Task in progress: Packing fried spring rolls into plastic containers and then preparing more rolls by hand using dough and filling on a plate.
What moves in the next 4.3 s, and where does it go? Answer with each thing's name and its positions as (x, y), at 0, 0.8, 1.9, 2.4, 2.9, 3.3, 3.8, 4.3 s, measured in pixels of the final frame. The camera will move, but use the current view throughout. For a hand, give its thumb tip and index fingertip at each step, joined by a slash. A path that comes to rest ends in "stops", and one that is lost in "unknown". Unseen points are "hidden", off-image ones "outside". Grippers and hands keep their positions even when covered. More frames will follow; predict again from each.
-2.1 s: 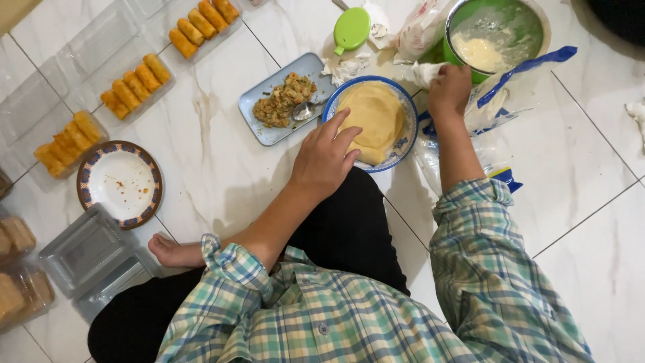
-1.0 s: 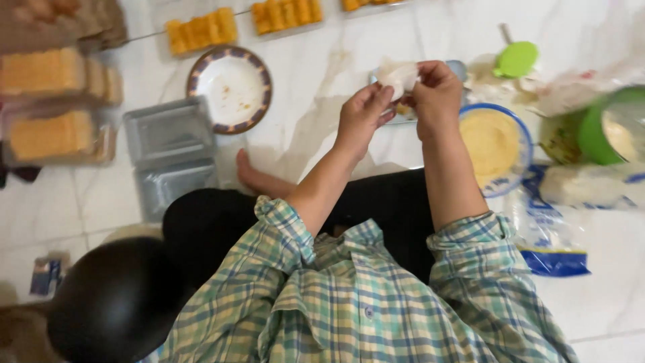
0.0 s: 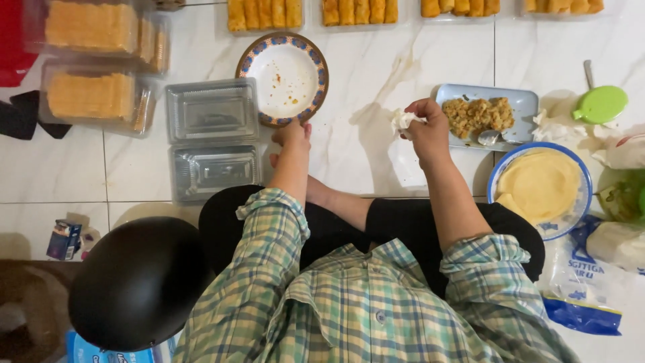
white plate with brown and blue patterned rim: (282, 80) (383, 112) (395, 125) (394, 127) (401, 134) (395, 130) (391, 126) (383, 116)
crumpled white tissue: (404, 122) (418, 109) (379, 146) (387, 136) (412, 107) (366, 156) (400, 111) (404, 114)
left hand: (296, 115)/(286, 126) (349, 149)/(327, 118) (353, 153)/(342, 115) (352, 152)/(345, 113) (356, 157)/(352, 117) (350, 153)/(347, 114) (350, 151)/(344, 107) (344, 146)/(337, 103)
right hand: (406, 121)/(409, 111) (429, 114)/(435, 105) (391, 146)/(380, 139) (397, 137)/(392, 131) (424, 118)/(421, 104) (370, 152)/(362, 151) (414, 111)/(405, 104) (415, 110)/(410, 107)

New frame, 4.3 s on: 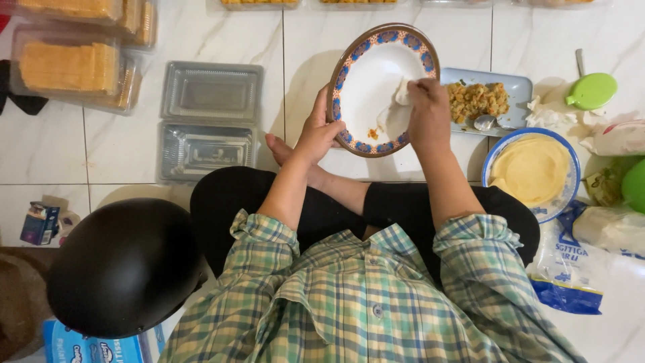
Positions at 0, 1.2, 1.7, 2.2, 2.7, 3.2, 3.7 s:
white plate with brown and blue patterned rim: (384, 90) (385, 85) (386, 94) (366, 102) (368, 117) (375, 116) (349, 104)
crumpled white tissue: (402, 94) (359, 121) (395, 68) (419, 97) (380, 134) (424, 135) (589, 143)
left hand: (342, 124)/(336, 78) (356, 132)/(356, 83) (344, 130)/(364, 82) (319, 137)/(308, 85) (327, 143)/(316, 86) (335, 136)/(320, 92) (312, 128)/(298, 96)
right hand: (413, 90)/(407, 87) (355, 121)/(359, 113) (398, 72)/(397, 69) (423, 100)/(426, 95) (389, 134)/(382, 126) (426, 140)/(434, 133) (591, 142)/(590, 141)

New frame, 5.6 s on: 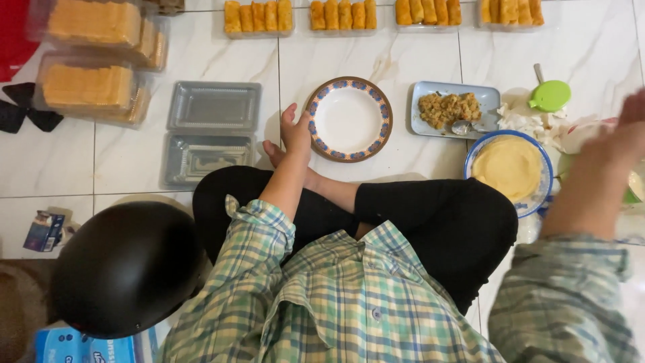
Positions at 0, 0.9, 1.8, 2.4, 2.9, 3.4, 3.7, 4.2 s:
left hand: (308, 113)/(295, 105) (267, 125)/(290, 95) (384, 207)/(365, 163) (382, 178)/(367, 177) (368, 158)/(364, 158) (382, 174)/(396, 159) (389, 164)/(379, 166) (378, 166)/(395, 161)
right hand: outside (258, 149)/(248, 99) (360, 145)/(331, 152) (381, 143)/(375, 161) (441, 150)/(461, 153) (421, 150)/(407, 154) (406, 151)/(415, 152) (409, 152)/(398, 152)

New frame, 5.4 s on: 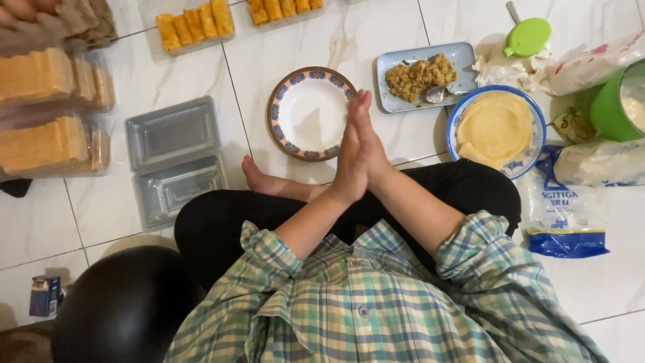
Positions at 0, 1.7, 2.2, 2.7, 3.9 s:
left hand: (385, 153)/(364, 105) (601, 222)/(605, 215) (643, 325)/outside outside (287, 123)/(286, 102)
right hand: (362, 122)/(347, 96) outside outside outside (464, 171)/(475, 156)

